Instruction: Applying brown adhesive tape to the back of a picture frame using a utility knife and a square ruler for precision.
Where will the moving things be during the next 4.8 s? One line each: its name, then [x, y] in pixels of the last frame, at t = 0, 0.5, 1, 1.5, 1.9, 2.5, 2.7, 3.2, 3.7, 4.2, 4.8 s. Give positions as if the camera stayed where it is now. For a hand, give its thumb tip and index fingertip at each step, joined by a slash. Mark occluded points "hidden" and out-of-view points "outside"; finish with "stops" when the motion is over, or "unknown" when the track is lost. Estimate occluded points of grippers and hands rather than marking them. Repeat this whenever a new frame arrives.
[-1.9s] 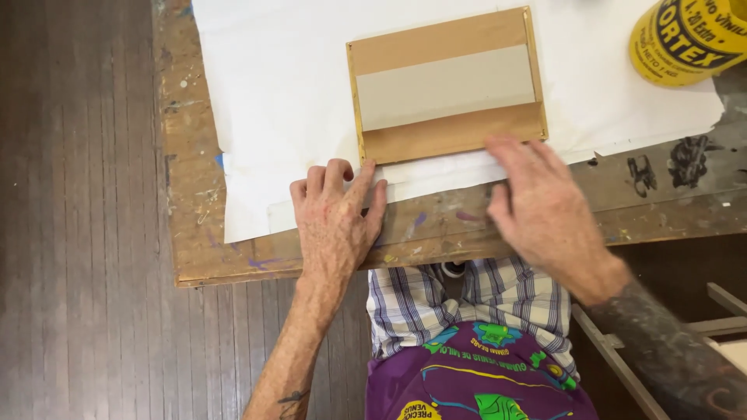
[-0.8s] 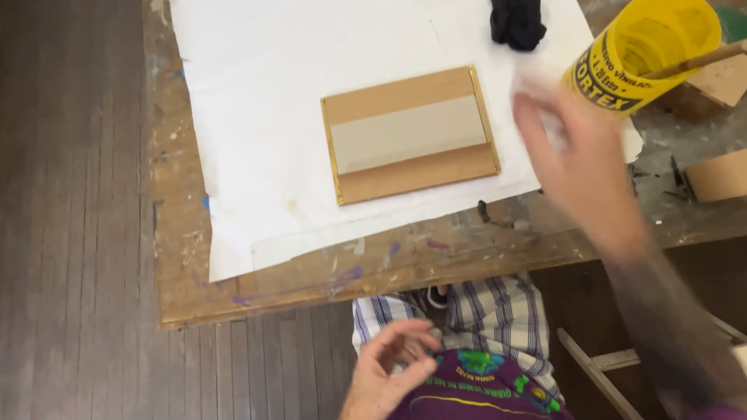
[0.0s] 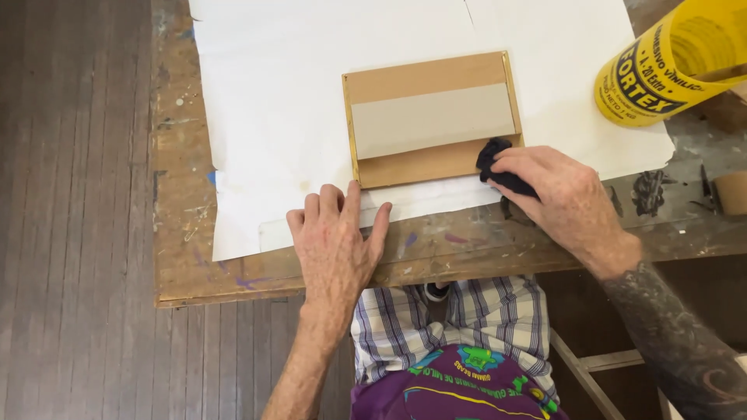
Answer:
black cloth: [500, 166] [509, 160] [477, 161] [394, 164] [378, 175] [374, 175] [398, 173] [383, 175] [541, 149] [520, 151] [373, 167]
left hand: [387, 204]/[352, 187] [389, 207]/[357, 183] [395, 210]/[358, 184] [386, 209]/[357, 181] [379, 208]/[354, 182] [379, 208]/[354, 183] [378, 210]/[355, 184] [373, 212]/[357, 187] [375, 211]/[358, 184] [377, 211]/[356, 183] [371, 208]/[351, 179]
right hand: [495, 188]/[497, 163] [510, 186]/[496, 155] [491, 190]/[471, 165] [410, 208]/[390, 181] [400, 192]/[379, 175] [394, 197]/[376, 179] [406, 200]/[388, 177] [400, 198]/[384, 183] [548, 177]/[536, 149] [522, 177]/[511, 148] [393, 190]/[372, 166]

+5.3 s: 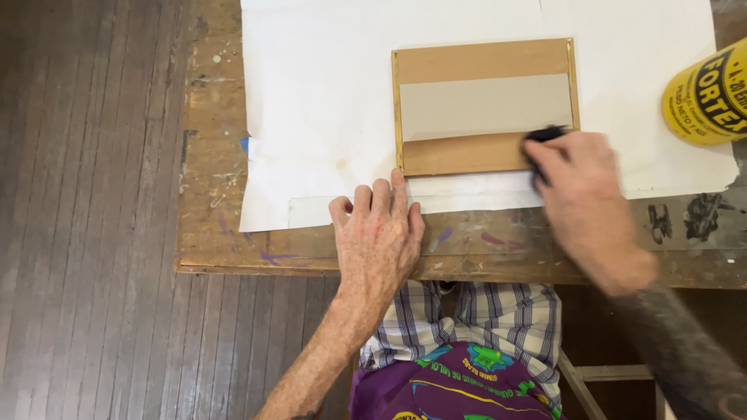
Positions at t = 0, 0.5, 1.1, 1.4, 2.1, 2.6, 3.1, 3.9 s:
black cloth: [542, 147] [437, 140] [659, 144] [588, 147] [623, 173] [538, 160] [427, 168] [582, 163]
left hand: [413, 206]/[395, 173] [411, 206]/[398, 176] [414, 207]/[400, 175] [416, 205]/[401, 173] [413, 194]/[402, 186] [404, 184]/[395, 185] [391, 189]/[397, 198] [382, 194]/[396, 200]
right hand: [530, 178]/[526, 147] [449, 184]/[429, 145] [633, 144]/[655, 108] [578, 167]/[571, 134] [595, 160]/[611, 128] [534, 171]/[518, 154] [422, 172]/[415, 169] [568, 171]/[565, 155]

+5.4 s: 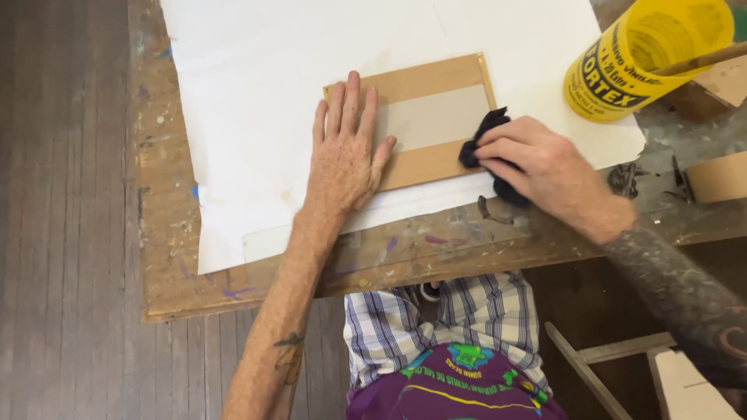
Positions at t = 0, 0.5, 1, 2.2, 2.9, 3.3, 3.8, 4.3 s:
black cloth: [490, 148] [363, 174] [393, 164] [291, 197] [267, 239] [270, 239] [366, 202] [417, 156]
left hand: [390, 139]/[370, 90] [395, 140]/[376, 90] [393, 143]/[378, 93] [380, 105]/[365, 54] [365, 98]/[365, 53] [371, 99]/[361, 51] [371, 100]/[362, 51] [358, 99]/[358, 49]
right hand: [491, 170]/[485, 146] [424, 185]/[412, 173] [439, 178]/[432, 163] [392, 188]/[387, 176] [364, 195]/[364, 182] [361, 194]/[358, 180] [469, 167]/[463, 145] [478, 171]/[457, 151]

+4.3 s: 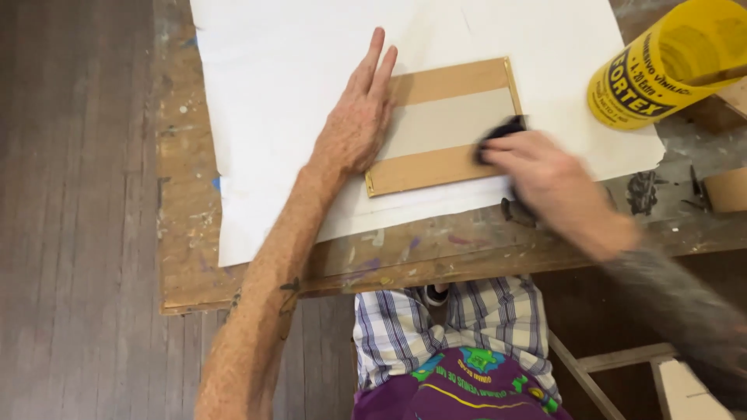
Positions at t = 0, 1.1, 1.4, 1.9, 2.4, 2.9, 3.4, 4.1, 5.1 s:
small picture frame with taped back: [439, 126] [439, 126] [439, 126] [439, 126] [447, 126] [436, 103] [439, 115] stops
black cloth: [503, 146] [524, 82] [571, 89] stops
left hand: [387, 98]/[393, 49] [477, 204]/[470, 197] [477, 197]/[467, 202] [480, 195]/[468, 201] [476, 187]/[472, 186] [372, 115]/[386, 131] [367, 130]/[381, 137] [363, 135]/[371, 141] outside
right hand: [506, 174]/[486, 153] [533, 71]/[527, 33] [594, 52]/outside outside [465, 72]/[456, 45] [490, 102]/[496, 81] [505, 138]/[507, 106] [511, 158]/[518, 119] [556, 385]/[580, 341]

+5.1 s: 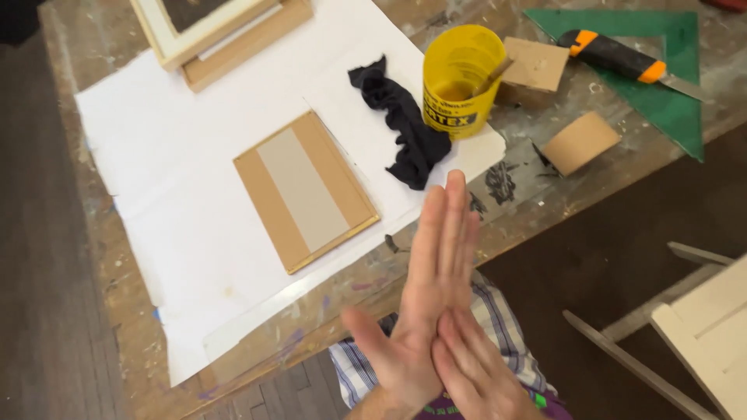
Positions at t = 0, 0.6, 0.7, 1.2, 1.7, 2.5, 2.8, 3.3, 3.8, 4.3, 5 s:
roll of brown tape: [580, 142] [580, 142] [580, 142] [580, 142] [524, 187] [424, 266] [407, 270] [399, 273] [396, 252] [351, 214] [356, 217]
left hand: [352, 317]/[443, 193] [445, 254]/[549, 203] [452, 253]/[557, 201] [658, 374]/[654, 279] [623, 146]/[595, 117] [357, 328]/[335, 272] [334, 335]/[314, 294] [342, 329]/[318, 276] [300, 306]/[287, 284] [278, 271]/[267, 261] [283, 270]/[269, 262]
right hand: [438, 395]/[442, 348] [684, 346]/[597, 307] [686, 347]/[601, 304] [645, 355]/[612, 263] [634, 194]/[639, 170] [418, 305]/[397, 255] [390, 309]/[371, 264] [382, 307]/[380, 260] [372, 299]/[357, 245] [319, 261]/[300, 219] [314, 261]/[296, 224]

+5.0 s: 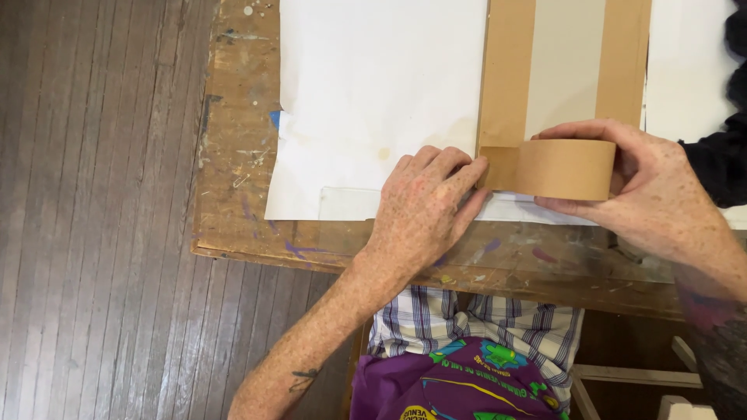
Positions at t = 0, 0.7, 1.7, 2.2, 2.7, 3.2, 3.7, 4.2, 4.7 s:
roll of brown tape: [566, 169] [562, 168] [560, 167] [568, 167] [574, 171] [574, 172] [726, 185] outside outside
left hand: [482, 187]/[479, 168] [481, 185]/[478, 164] [481, 183]/[481, 161] [482, 180]/[475, 170] [480, 183]/[477, 171] [481, 180]/[467, 179] stops
right hand: [542, 208]/[548, 145] [539, 209]/[547, 144] [536, 208]/[541, 145] [536, 208]/[541, 143] [534, 209]/[540, 141] [533, 209]/[538, 144] [662, 217]/[680, 152] [687, 218]/[707, 151] [678, 220]/[691, 156]

